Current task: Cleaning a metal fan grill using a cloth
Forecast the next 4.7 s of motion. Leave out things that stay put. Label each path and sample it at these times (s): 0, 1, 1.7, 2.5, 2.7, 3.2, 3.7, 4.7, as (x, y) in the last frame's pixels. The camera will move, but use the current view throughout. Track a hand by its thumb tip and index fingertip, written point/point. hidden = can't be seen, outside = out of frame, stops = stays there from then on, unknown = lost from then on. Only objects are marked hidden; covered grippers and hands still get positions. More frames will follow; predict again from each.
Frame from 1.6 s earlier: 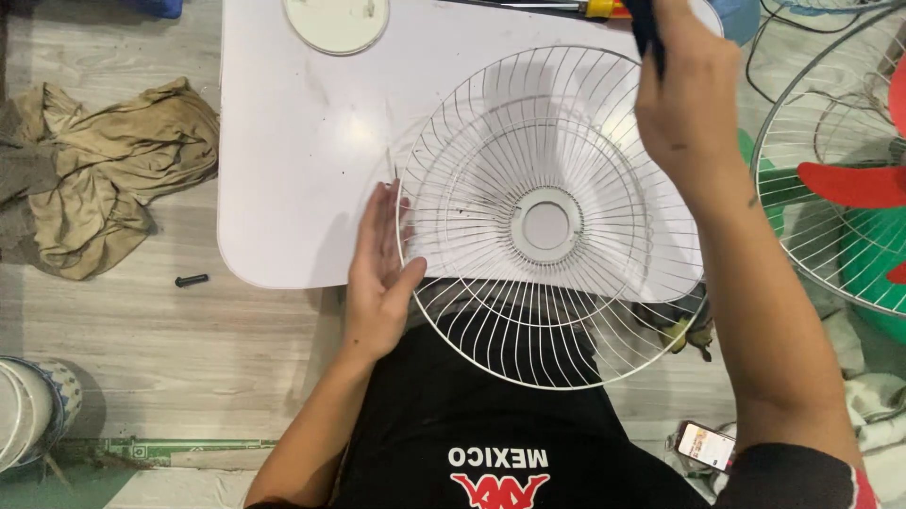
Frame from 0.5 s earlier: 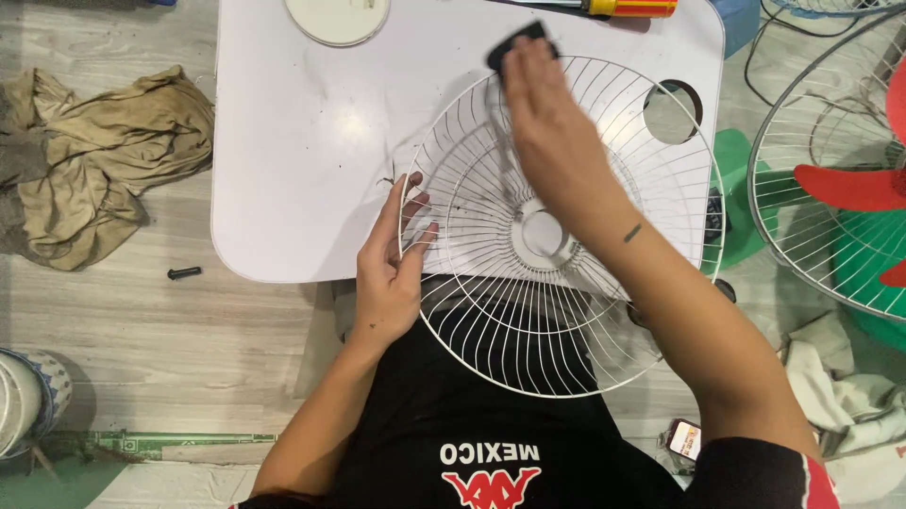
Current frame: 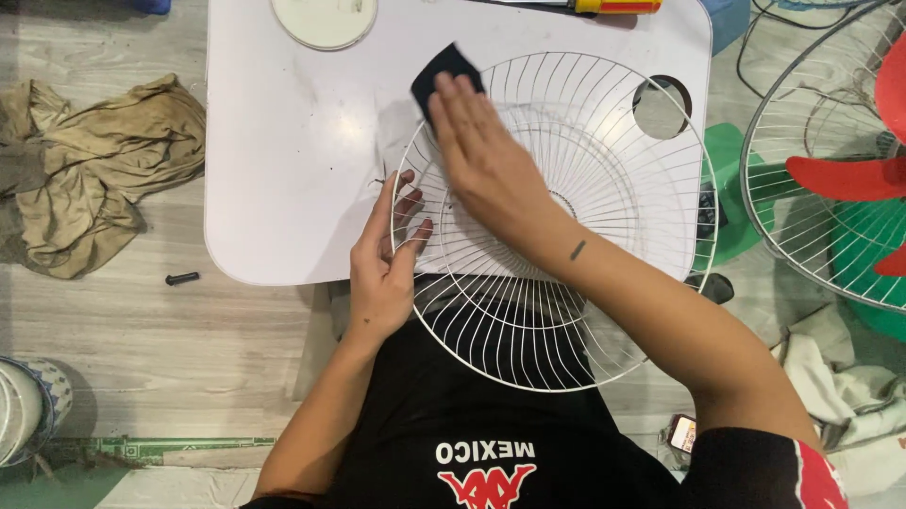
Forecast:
white wire fan grill: (541, 226) (534, 227) (540, 218) (544, 221) (541, 222) (537, 218) (536, 215) (548, 202)
black cloth: (446, 85) (477, 114) (469, 107) (475, 102) (473, 109) (469, 123) (462, 107) (442, 165)
right hand: (450, 140)/(434, 93) (481, 163)/(464, 121) (471, 158)/(450, 115) (476, 163)/(465, 113) (474, 172)/(461, 113) (474, 189)/(456, 130) (465, 191)/(449, 109) (429, 158)/(446, 158)

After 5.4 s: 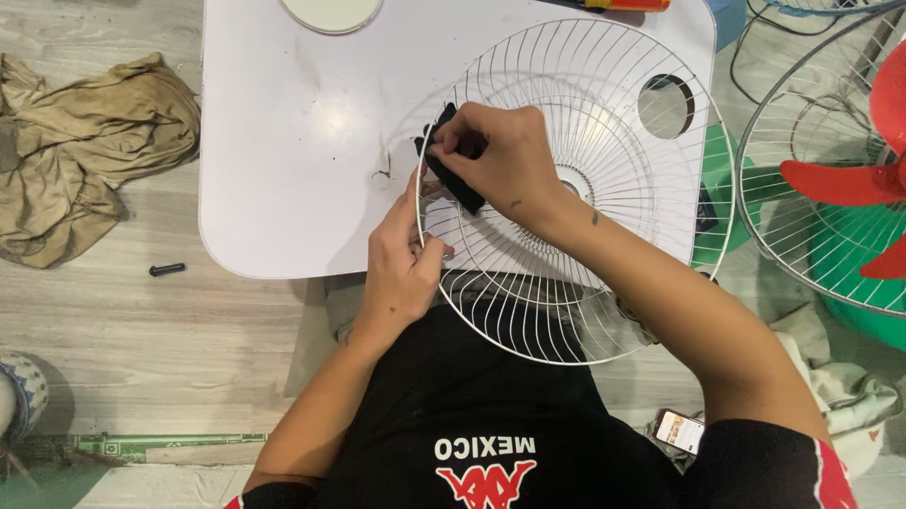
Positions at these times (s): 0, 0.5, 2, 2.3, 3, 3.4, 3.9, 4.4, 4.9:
white wire fan grill: (561, 197) (559, 208) (556, 210) (552, 215) (558, 215) (563, 217) (562, 214) (512, 207) (454, 213)
black cloth: (450, 158) (472, 162) (434, 115) (450, 92) (468, 73) (605, 33) (705, 103) (660, 154) (660, 258)
left hand: (428, 245)/(420, 162) (425, 241)/(426, 162) (422, 241)/(427, 177) (421, 237)/(433, 178) (423, 237)/(434, 183) (421, 243)/(431, 183) (421, 244)/(437, 185) (362, 185)/(367, 120) (211, 222)/(223, 212)
right hand: (440, 148)/(452, 147) (480, 230)/(469, 164) (456, 150)/(418, 120) (476, 143)/(431, 103) (481, 127)/(445, 76) (593, 77)/(599, 11) (676, 138)/(704, 80) (687, 178)/(671, 130) (699, 276)/(673, 228)

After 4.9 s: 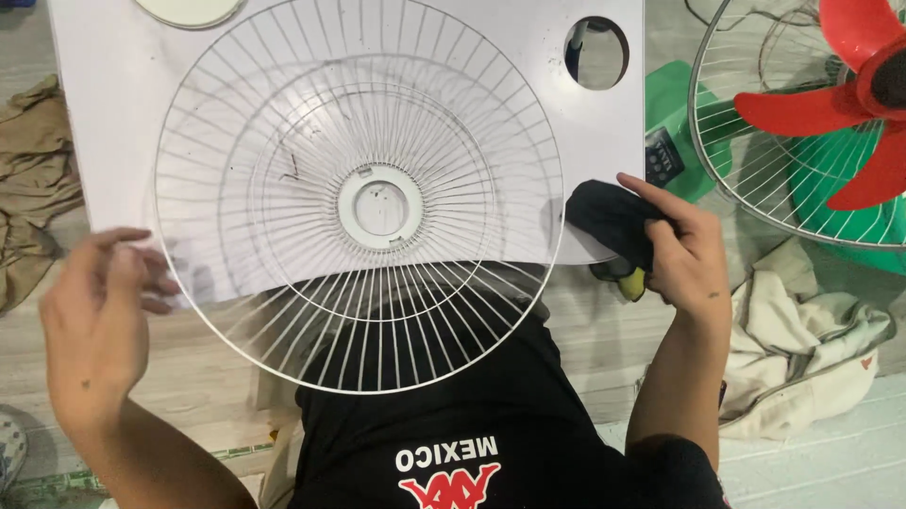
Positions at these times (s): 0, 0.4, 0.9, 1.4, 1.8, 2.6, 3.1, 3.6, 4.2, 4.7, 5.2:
white wire fan grill: (378, 206) (382, 187) (327, 82) (288, 65) (286, 63) (369, 43) (329, 39) (344, 33) (383, 25) (418, 70) (475, 191)
black cloth: (614, 219) (531, 222) (485, 186) (518, 189) (671, 200) (382, 241) (457, 195) (385, 224) (390, 217) (503, 234) (466, 226)
left hand: (124, 256)/(143, 241) (265, 304)/(218, 225) (241, 327)/(87, 236) (246, 325)/(167, 188) (243, 326)/(151, 183) (200, 264)/(117, 150) (186, 231)/(102, 123) (226, 227)/(121, 122) (271, 209)/(148, 118) (252, 112)/(178, 14) (418, 39)/outside
right hand: (656, 234)/(624, 185) (549, 218)/(538, 194) (520, 195)/(504, 152) (524, 227)/(546, 152) (661, 222)/(715, 167) (400, 289)/(367, 256) (473, 244)/(444, 199) (387, 282)/(359, 235) (397, 278)/(364, 223) (504, 271)/(482, 233) (497, 266)/(457, 229)

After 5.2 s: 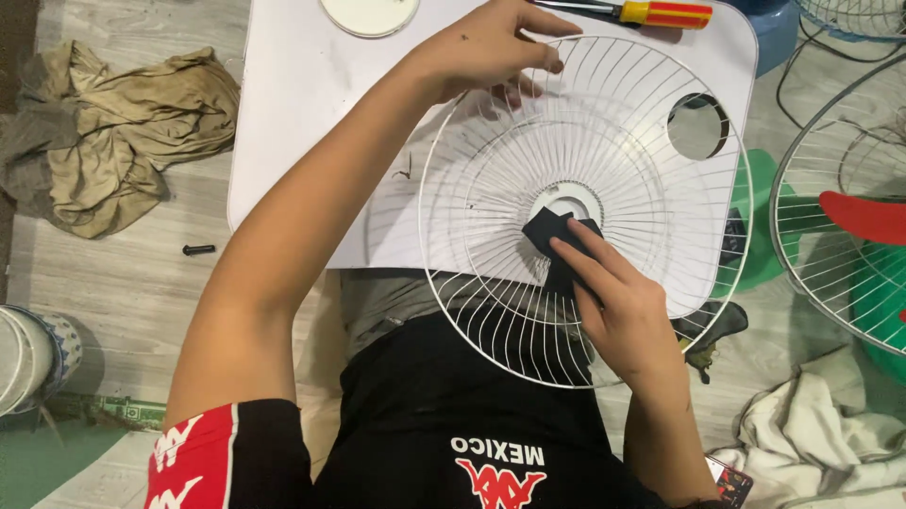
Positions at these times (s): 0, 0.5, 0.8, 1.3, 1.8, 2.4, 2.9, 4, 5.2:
white wire fan grill: (569, 215) (572, 208) (548, 232) (540, 229) (550, 237) (558, 239) (559, 243) (561, 253) (553, 250)
black cloth: (562, 243) (615, 207) (637, 29) (504, 57) (483, 77) (555, 62) (530, 70) (537, 116) (579, 91)
left hand: (558, 71)/(578, 29) (439, 245)/(424, 152) (435, 178)/(434, 103) (413, 203)/(429, 107) (424, 197)/(445, 105) (438, 189)/(455, 108) (439, 194)/(459, 111) (440, 198)/(469, 115) (442, 186)/(472, 107)
right hand: (581, 287)/(556, 244) (640, 224)/(628, 169) (666, 61)/outside (496, 96)/(491, 47) (481, 125)/(472, 68) (544, 108)/(543, 51) (521, 118)/(517, 64) (522, 103)/(519, 83) (582, 69)/(582, 48)

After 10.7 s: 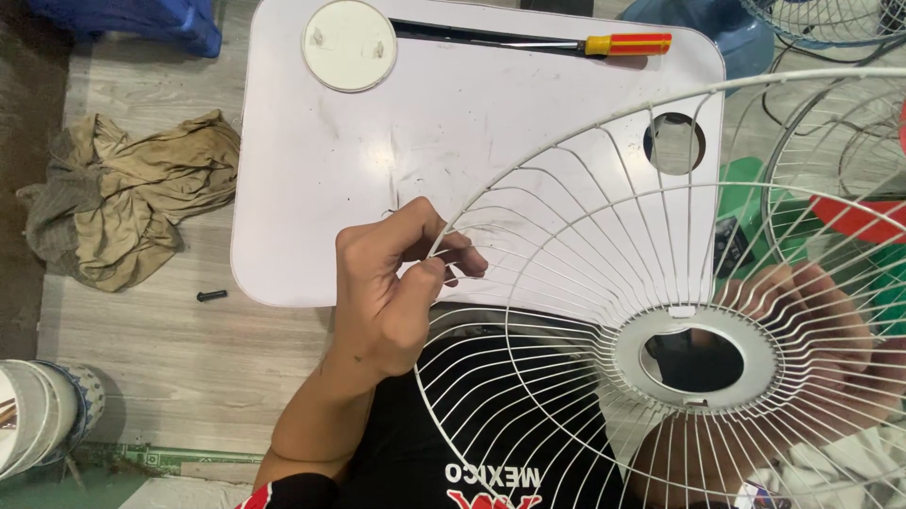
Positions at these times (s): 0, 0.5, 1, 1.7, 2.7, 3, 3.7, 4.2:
white wire fan grill: (691, 359) (688, 358) (678, 346) (520, 258) (510, 239) (514, 238) (507, 241) (507, 248)
black cloth: hidden (694, 364) (746, 346) (860, 305) (492, 222) (462, 252) (517, 205) (512, 215)
left hand: (431, 274)/(434, 281) (414, 292)/(437, 274) (439, 270)/(462, 240) (379, 231)/(387, 211) (381, 282)/(351, 194) stops

